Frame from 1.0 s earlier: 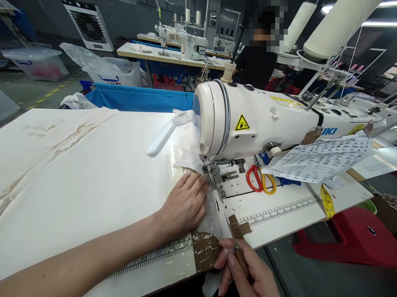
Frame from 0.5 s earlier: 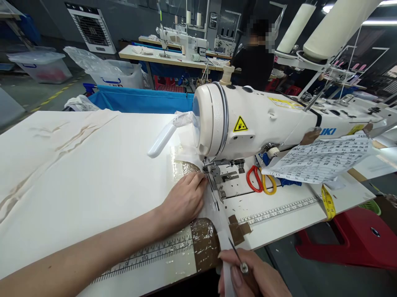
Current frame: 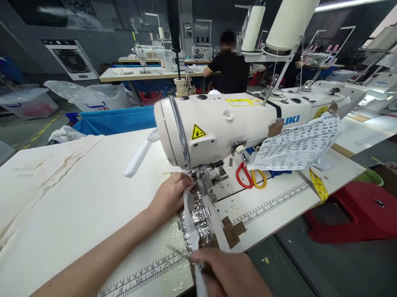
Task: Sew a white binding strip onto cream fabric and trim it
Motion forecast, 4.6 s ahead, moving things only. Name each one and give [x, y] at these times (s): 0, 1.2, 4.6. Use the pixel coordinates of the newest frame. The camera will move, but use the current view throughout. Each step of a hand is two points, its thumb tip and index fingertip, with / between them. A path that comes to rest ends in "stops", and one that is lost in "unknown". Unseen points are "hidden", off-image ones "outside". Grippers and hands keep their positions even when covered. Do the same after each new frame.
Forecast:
wooden-handled awl: [202, 266] [207, 203] hidden
sheer cream fabric piece: [191, 224] [205, 224] [208, 249]
left hand: [193, 184]/[193, 187] [192, 184]/[193, 185] [188, 200]/[198, 189]
right hand: [208, 260]/[194, 248] [210, 206]/[204, 198] unknown

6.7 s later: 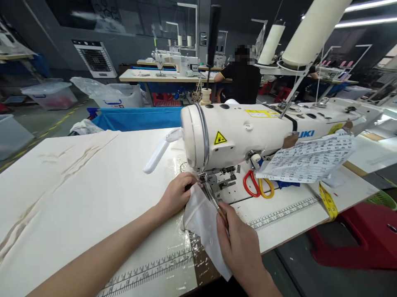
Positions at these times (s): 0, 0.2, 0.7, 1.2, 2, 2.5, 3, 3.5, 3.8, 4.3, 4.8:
wooden-handled awl: [221, 213] [216, 208] [215, 205] [214, 204] [213, 202] [222, 225] [234, 256] [229, 241] [227, 234] [221, 229] [212, 217]
sheer cream fabric piece: [202, 221] [200, 214] [199, 211] [199, 211] [200, 211] [209, 236] [212, 241] [213, 240] [213, 237] [211, 228] [204, 216]
left hand: [198, 183]/[199, 187] [198, 182]/[200, 187] [200, 183]/[201, 186] [200, 183]/[201, 186] [199, 182]/[199, 187] [196, 195]/[207, 192] [199, 205]/[208, 193] [202, 205]/[206, 189] [203, 208]/[208, 190] [205, 215]/[210, 195] [199, 203]/[205, 187]
right hand: [221, 217]/[218, 204] [219, 211]/[212, 201] [218, 210]/[212, 200] stops

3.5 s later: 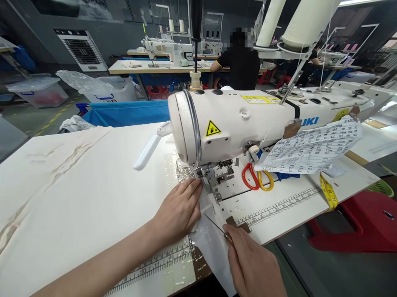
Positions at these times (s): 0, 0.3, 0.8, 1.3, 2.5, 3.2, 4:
wooden-handled awl: [228, 236] [225, 229] [219, 224] [209, 212] [250, 232] [246, 233] [207, 221]
sheer cream fabric piece: [211, 235] [211, 233] [209, 223] [201, 212] [192, 187] [186, 176] [182, 168]
left hand: [199, 201]/[204, 184] [201, 204]/[205, 186] [202, 211]/[207, 190] [196, 198]/[202, 183] [202, 210]/[206, 191] [203, 211]/[207, 191] [197, 197]/[201, 186]
right hand: [235, 244]/[223, 227] [232, 235]/[220, 221] [226, 230]/[214, 213] [217, 219]/[206, 207] [245, 237]/[238, 223] [243, 235]/[240, 217] [204, 214]/[199, 203]

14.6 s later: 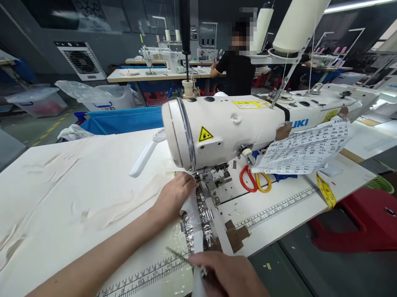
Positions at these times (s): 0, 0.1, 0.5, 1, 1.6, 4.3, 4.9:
wooden-handled awl: hidden [212, 241] [213, 205] [210, 203] [209, 201] [234, 242] [223, 221]
sheer cream fabric piece: [195, 223] [199, 220] [206, 220] [206, 218] [205, 218] [215, 249] [206, 240]
left hand: [188, 186]/[196, 187] [191, 186]/[195, 188] [194, 184]/[195, 187] [194, 182]/[194, 184] [195, 181]/[193, 184] [191, 194]/[201, 188] [190, 193]/[200, 186]

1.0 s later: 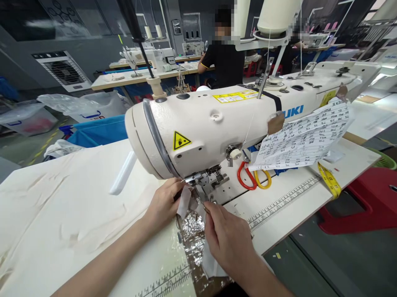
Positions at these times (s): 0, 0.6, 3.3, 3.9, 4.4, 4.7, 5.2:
wooden-handled awl: [207, 210] [205, 208] [235, 251] [221, 229] [215, 221] [209, 231] [194, 253]
sheer cream fabric piece: [203, 227] [202, 226] [215, 261] [205, 252] [201, 247] [195, 250] [190, 248]
left hand: [187, 188]/[188, 190] [188, 187]/[187, 190] [185, 202]/[196, 194] [183, 201]/[194, 192] [186, 204]/[194, 193] [186, 203]/[193, 192] [188, 188]/[191, 192]
right hand: [209, 215]/[202, 206] [208, 213]/[202, 203] [227, 255]/[220, 244] [217, 234]/[208, 226] [212, 226]/[205, 224] [209, 236]/[198, 227] [197, 259]/[185, 242]

